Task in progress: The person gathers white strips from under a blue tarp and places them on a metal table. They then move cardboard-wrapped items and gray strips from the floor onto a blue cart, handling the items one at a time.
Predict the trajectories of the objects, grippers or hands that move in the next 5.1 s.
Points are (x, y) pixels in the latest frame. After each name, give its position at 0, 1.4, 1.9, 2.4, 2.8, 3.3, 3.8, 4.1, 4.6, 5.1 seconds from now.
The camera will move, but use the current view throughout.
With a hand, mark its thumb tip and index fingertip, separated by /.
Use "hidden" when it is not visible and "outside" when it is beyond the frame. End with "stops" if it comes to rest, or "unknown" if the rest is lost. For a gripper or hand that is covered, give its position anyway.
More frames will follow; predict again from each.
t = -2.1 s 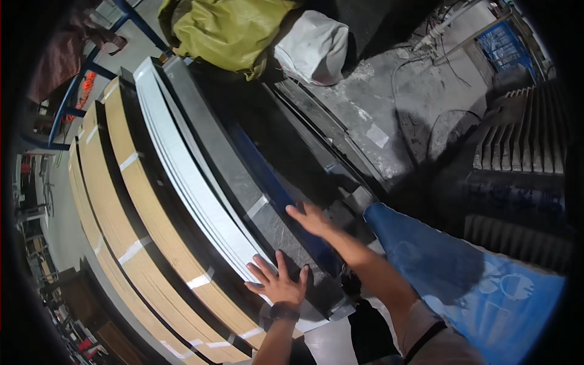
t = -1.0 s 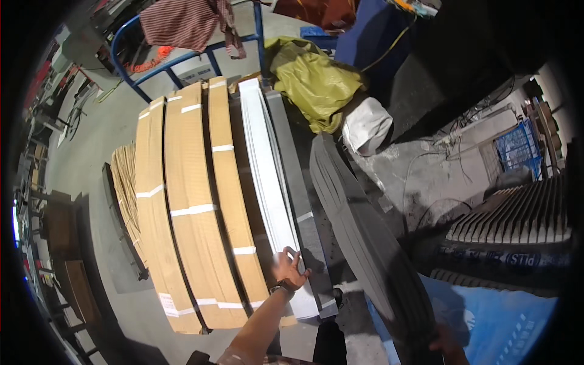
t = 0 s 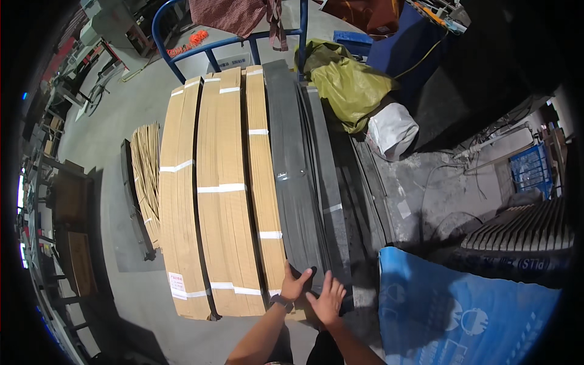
wide bundle of dark gray strips: (295, 178) (352, 176) (333, 185) (352, 183) (373, 187) (333, 186) (341, 195) (367, 214) (340, 194) (267, 173)
narrow wrapped bundle of gray strips: (333, 203) (333, 203) (333, 203) (333, 203) (329, 191) (320, 189) (311, 186) (310, 188) (313, 198) (316, 210)
stack of white strips: hidden (303, 182) (290, 183) stops
left hand: (309, 269)/(291, 261) (319, 240)/(287, 224) (307, 246)/(280, 231) (304, 243)/(289, 227) (338, 206)/(313, 190) (312, 215)/(306, 197) (317, 211)/(314, 196) (318, 210)/(316, 196) (314, 224)/(314, 221) (276, 256)/(269, 253)
right hand: (309, 296)/(332, 273) (382, 300)/(396, 275) (361, 291)/(371, 269) (394, 302)/(402, 278) (391, 299)/(403, 278) (367, 294)/(374, 272) (386, 303)/(392, 281) (405, 322)/(415, 303) (376, 327)/(388, 303) (296, 286)/(311, 266)

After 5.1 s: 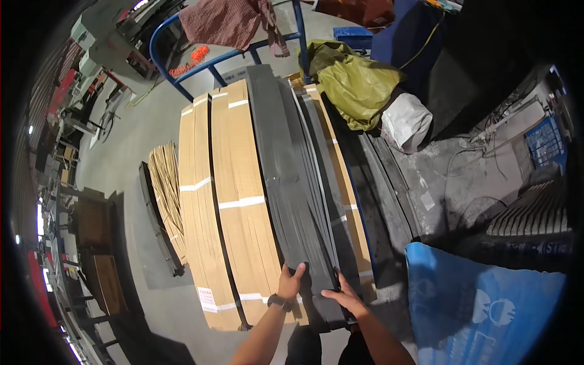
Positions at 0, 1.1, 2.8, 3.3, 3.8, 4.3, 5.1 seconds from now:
wide bundle of dark gray strips: (287, 182) (349, 181) (409, 205) (412, 205) (335, 202) (339, 193) (339, 193)
narrow wrapped bundle of gray strips: (336, 212) (336, 212) (344, 205) (370, 211) (290, 244) (357, 243) (370, 201)
right hand: (324, 292)/(338, 270) (362, 293)/(381, 272) (413, 329)/(437, 302) (419, 328)/(439, 301) (368, 293)/(368, 272) (373, 302)/(365, 277) (359, 233)/(370, 222)

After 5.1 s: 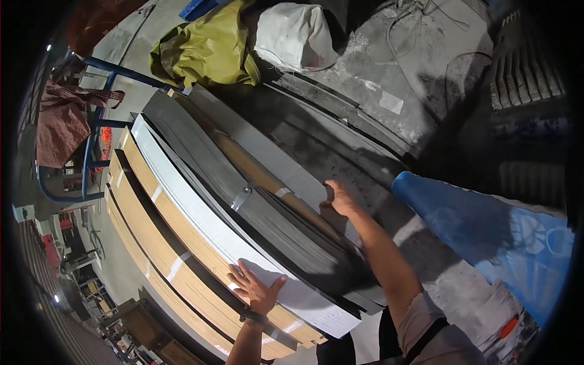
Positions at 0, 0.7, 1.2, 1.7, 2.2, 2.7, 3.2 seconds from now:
narrow wrapped bundle of gray strips: (290, 173) (295, 176) (260, 194) (260, 194) hidden hidden hidden
left hand: (283, 281)/(237, 262) (275, 282)/(234, 262) (289, 290)/(251, 280) outside outside outside (226, 358)/(225, 356)
right hand: (320, 205)/(326, 181) (323, 205)/(333, 201) (361, 236)/(359, 232) (423, 270)/(426, 266) outside (233, 358)/(237, 352) (215, 330)/(215, 321)

